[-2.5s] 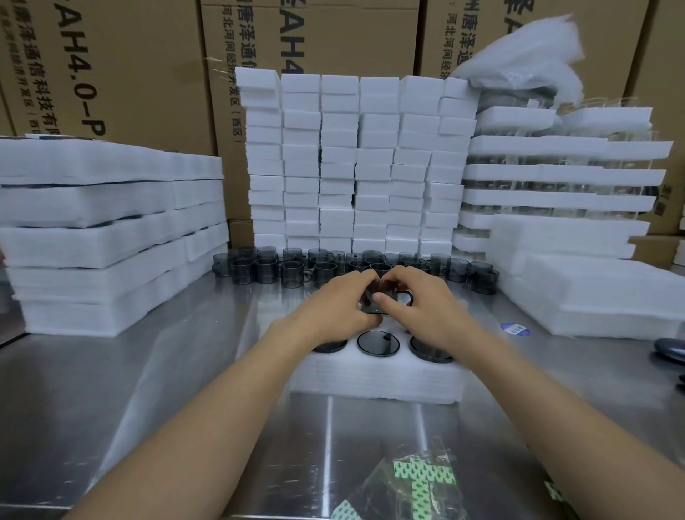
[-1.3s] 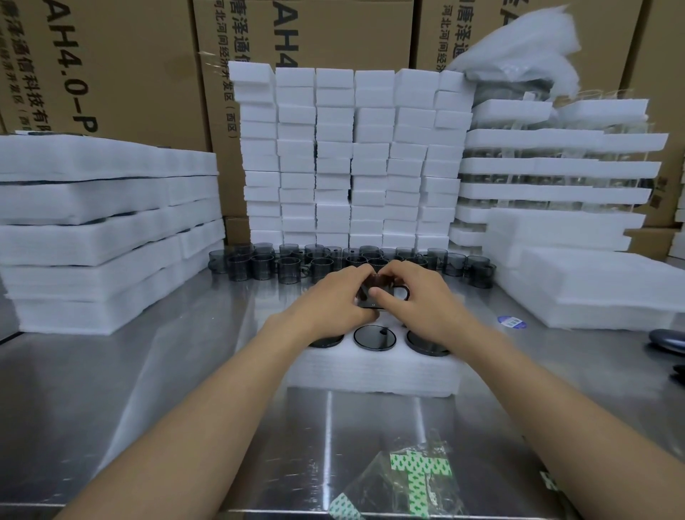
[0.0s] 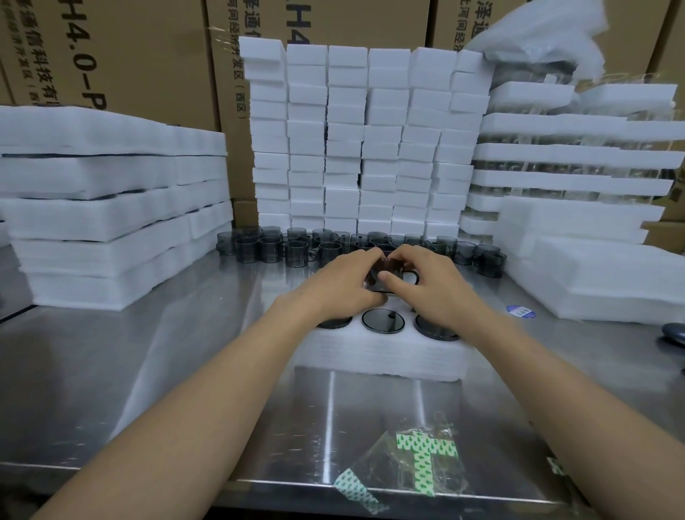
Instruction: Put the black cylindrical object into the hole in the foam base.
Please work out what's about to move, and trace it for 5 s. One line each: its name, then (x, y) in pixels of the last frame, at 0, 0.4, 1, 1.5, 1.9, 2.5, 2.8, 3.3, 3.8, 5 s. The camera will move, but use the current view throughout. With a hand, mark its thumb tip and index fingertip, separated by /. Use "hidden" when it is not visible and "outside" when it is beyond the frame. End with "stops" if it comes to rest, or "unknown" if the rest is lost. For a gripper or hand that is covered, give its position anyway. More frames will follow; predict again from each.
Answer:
small dark glass cup with handle: (384, 276) (384, 276) (382, 273) (393, 268) (443, 258) (401, 266) (391, 262) (375, 282) (376, 287) (375, 299)
left hand: (386, 298)/(382, 278) (387, 297)/(384, 275) (383, 294)/(394, 256) (384, 279)/(389, 244) (351, 268)/(358, 257) (371, 283)/(372, 272) (399, 277)/(399, 247) (362, 294)/(371, 276) (362, 292)/(377, 282) (371, 316)/(372, 283)
right hand: (382, 274)/(384, 270) (381, 274)/(382, 269) (379, 279)/(389, 271) (391, 256)/(403, 270) (437, 250)/(453, 271) (385, 264)/(411, 260) (388, 249)/(394, 243) (374, 282)/(380, 268) (372, 289)/(376, 263) (373, 301)/(370, 290)

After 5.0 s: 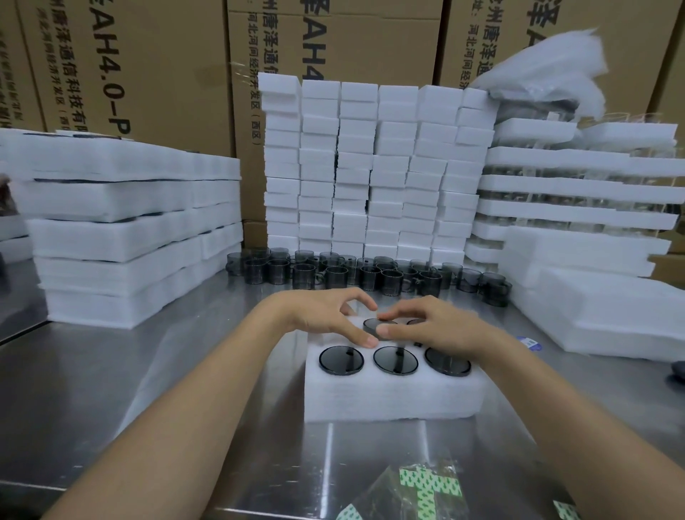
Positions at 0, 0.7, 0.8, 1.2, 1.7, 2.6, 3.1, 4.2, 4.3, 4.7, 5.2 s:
small dark glass cup with handle: (336, 278) (337, 278) (338, 279) (383, 255) (401, 245) (404, 252) (390, 257) (338, 315) (338, 315) (340, 315) hidden
left hand: (376, 344)/(377, 311) (337, 278)/(339, 269) (337, 279)/(339, 278) (380, 261)/(378, 258) (407, 260)/(381, 226) (394, 246)/(392, 239) (396, 245)/(385, 240) (366, 313)/(332, 302) (368, 317)/(325, 298) (369, 328)/(330, 299) (392, 297)/(385, 288)
right hand: (378, 329)/(375, 317) (380, 332)/(381, 319) (379, 333)/(380, 319) (385, 293)/(399, 257) (391, 277)/(416, 220) (411, 250)/(401, 255) (428, 240)/(411, 255) (384, 288)/(380, 288) (383, 292)/(380, 289) (380, 302)/(377, 301) (383, 307)/(376, 305)

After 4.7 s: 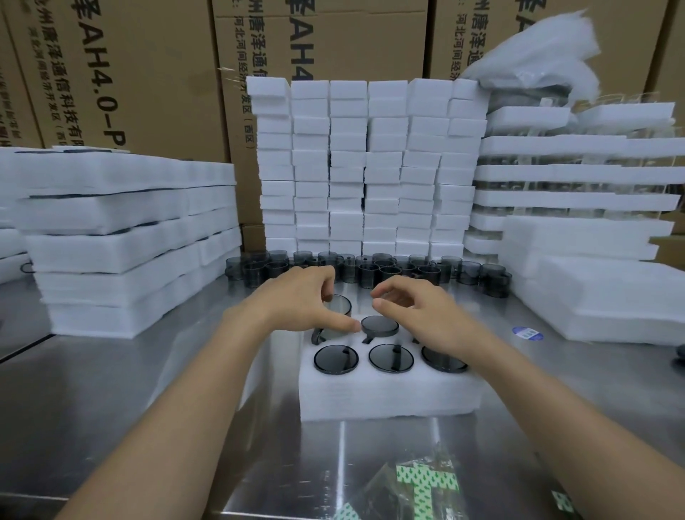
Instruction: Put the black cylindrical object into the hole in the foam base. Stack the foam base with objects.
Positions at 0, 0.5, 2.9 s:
white foam base with six holes: (390, 369) (390, 369) (82, 127)
left hand: (363, 326)/(325, 300) (385, 295)/(380, 286) (28, 77)/(19, 113)
right hand: (374, 300)/(371, 299) (377, 305)/(371, 302) (386, 330)/(388, 340)

